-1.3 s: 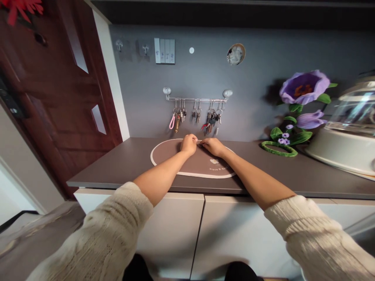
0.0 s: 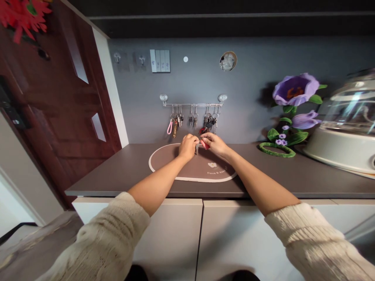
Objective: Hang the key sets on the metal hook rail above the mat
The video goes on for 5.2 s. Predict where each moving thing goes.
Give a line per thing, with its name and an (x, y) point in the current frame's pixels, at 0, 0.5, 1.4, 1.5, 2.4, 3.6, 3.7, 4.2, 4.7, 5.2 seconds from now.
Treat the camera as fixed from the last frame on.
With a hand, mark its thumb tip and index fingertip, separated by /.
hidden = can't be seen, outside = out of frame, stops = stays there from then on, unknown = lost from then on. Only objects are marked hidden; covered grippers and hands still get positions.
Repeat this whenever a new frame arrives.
key set with dark red fob: (200, 145) (201, 144) (200, 143) (202, 143) (226, 119) (219, 119) stops
left hand: (197, 142)/(199, 143) (197, 140)/(199, 142) (200, 138)/(199, 139) (201, 139)/(199, 139) (199, 146)/(201, 148) (199, 144)/(196, 135) (198, 143)/(192, 128) (187, 156)/(174, 129) (185, 152)/(169, 128) (184, 122)/(175, 120)
right hand: (203, 139)/(200, 137) (203, 139)/(201, 140) (201, 139)/(202, 139) (202, 138)/(203, 140) (224, 116)/(225, 115) (215, 128)/(215, 128) (211, 133)/(210, 129) (203, 154)/(214, 130) (204, 151)/(215, 128) (209, 121)/(222, 115)

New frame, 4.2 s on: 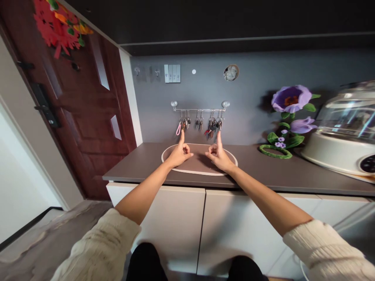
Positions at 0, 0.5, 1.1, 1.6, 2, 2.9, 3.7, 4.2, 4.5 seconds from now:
key set with pink loop strap: (179, 128) (179, 128) (181, 126) (181, 124) (181, 121) (185, 116) (184, 152) stops
key set with long brown charm: (184, 126) (184, 126) (184, 128) (185, 127) (187, 127) (187, 119) (177, 155) stops
small key set with black head: (188, 123) (188, 123) (189, 123) (188, 120) (187, 118) (188, 115) (191, 157) (192, 156) (192, 153)
key set with dark red fob: (220, 124) (220, 124) (223, 123) (220, 123) (223, 120) (218, 111) hidden hidden hidden
dark key bunch with red tag: (212, 127) (212, 127) (215, 126) (215, 124) (219, 120) (215, 112) (207, 152) stops
bunch of silver and black keys: (199, 123) (199, 123) (199, 123) (199, 123) (199, 123) (199, 123) (199, 123) (203, 116) (205, 112)
left hand: (193, 154)/(183, 132) (192, 151)/(179, 131) (191, 125)/(183, 123) unknown
right hand: (206, 154)/(217, 133) (207, 151)/(217, 132) (213, 125)/(226, 119) (209, 122)/(225, 120) (216, 120)/(227, 117) (212, 116)/(216, 106) (207, 142)/(205, 134) unknown

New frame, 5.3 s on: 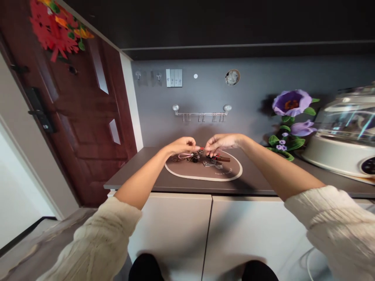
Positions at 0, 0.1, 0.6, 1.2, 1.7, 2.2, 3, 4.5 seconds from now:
key set with pink loop strap: (185, 156) (185, 156) (185, 156) (185, 156) (189, 156) (193, 155) (190, 151) (192, 150)
left hand: (199, 148)/(194, 148) (199, 138)/(192, 145) (181, 140)/(180, 156) (190, 137)/(186, 147) (192, 149)/(195, 149) (193, 154)/(195, 154) (189, 144)/(191, 145) (194, 140)/(194, 139)
right hand: (207, 148)/(208, 152) (209, 135)/(213, 146) (224, 139)/(225, 155) (217, 133)/(214, 147) (203, 144)/(202, 142) (203, 148)/(198, 147) (199, 149)/(196, 149) (198, 141)/(198, 142)

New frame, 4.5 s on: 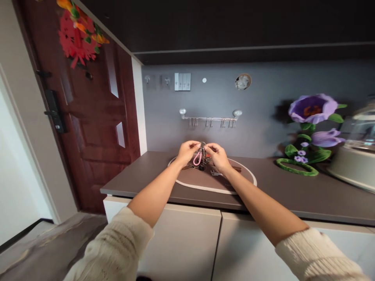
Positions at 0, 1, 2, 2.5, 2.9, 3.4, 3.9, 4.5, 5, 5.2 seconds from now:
key set with pink loop strap: (198, 156) (186, 133) (186, 136) stops
key set with long brown charm: (187, 167) (187, 167) (187, 167) (187, 167) (187, 167) (192, 166) (197, 165) (196, 162) (192, 158) (193, 159)
left hand: (201, 144)/(201, 144) (179, 141)/(182, 142) (179, 142)/(183, 143) (187, 144)/(189, 146) (197, 153)/(198, 153) (199, 164)/(201, 164) (199, 163)/(201, 163) (198, 155)/(198, 156) (198, 148)/(197, 148) (198, 147)/(197, 147)
right hand: (205, 147)/(204, 148) (194, 125)/(193, 127) (193, 129)/(192, 129) (199, 132)/(199, 133) (205, 148)/(204, 147) (205, 161)/(203, 161) (205, 161)/(202, 162) (204, 160)/(202, 160) (203, 154)/(202, 154) (203, 152)/(202, 151)

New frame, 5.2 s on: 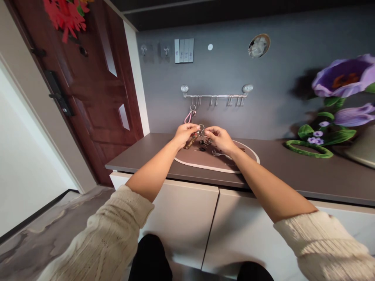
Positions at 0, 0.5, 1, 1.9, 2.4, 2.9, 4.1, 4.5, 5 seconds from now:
key set with long brown charm: (194, 139) (195, 139) (197, 138) (196, 115) (195, 114) hidden (193, 119) stops
left hand: (201, 127)/(200, 127) (203, 128)/(202, 129) (202, 127)/(201, 128) (185, 124)/(188, 126) (185, 124)/(188, 125) (186, 125)/(189, 127) (203, 141)/(204, 141) (204, 148)/(206, 148) (205, 144)/(204, 146)
right hand: (205, 132)/(204, 132) (205, 131)/(206, 133) (207, 127)/(209, 130) (202, 106)/(201, 108) (200, 104)/(198, 106) unknown

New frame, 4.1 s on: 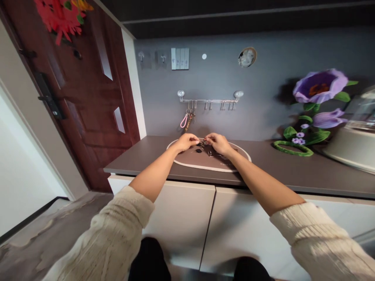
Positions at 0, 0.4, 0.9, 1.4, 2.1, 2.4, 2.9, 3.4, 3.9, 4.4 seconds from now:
small key set with black head: (199, 151) (198, 149) (201, 146) (199, 144) (201, 143) (203, 142) (202, 139) (198, 117) (195, 113) (195, 114)
left hand: (199, 143)/(200, 143) (201, 150)/(202, 150) (201, 146)/(201, 147) (200, 138)/(199, 139) (202, 138)/(201, 138) (203, 139)/(202, 139) (196, 135)/(198, 136) (190, 134)/(192, 135) stops
right hand: (207, 139)/(204, 140) (206, 145)/(203, 146) (205, 145)/(202, 146) (203, 142)/(201, 143) (203, 139)/(204, 141) (205, 137)/(205, 139) (204, 134)/(205, 136) (201, 113)/(200, 116) (198, 107)/(196, 110) (198, 108)/(195, 111)

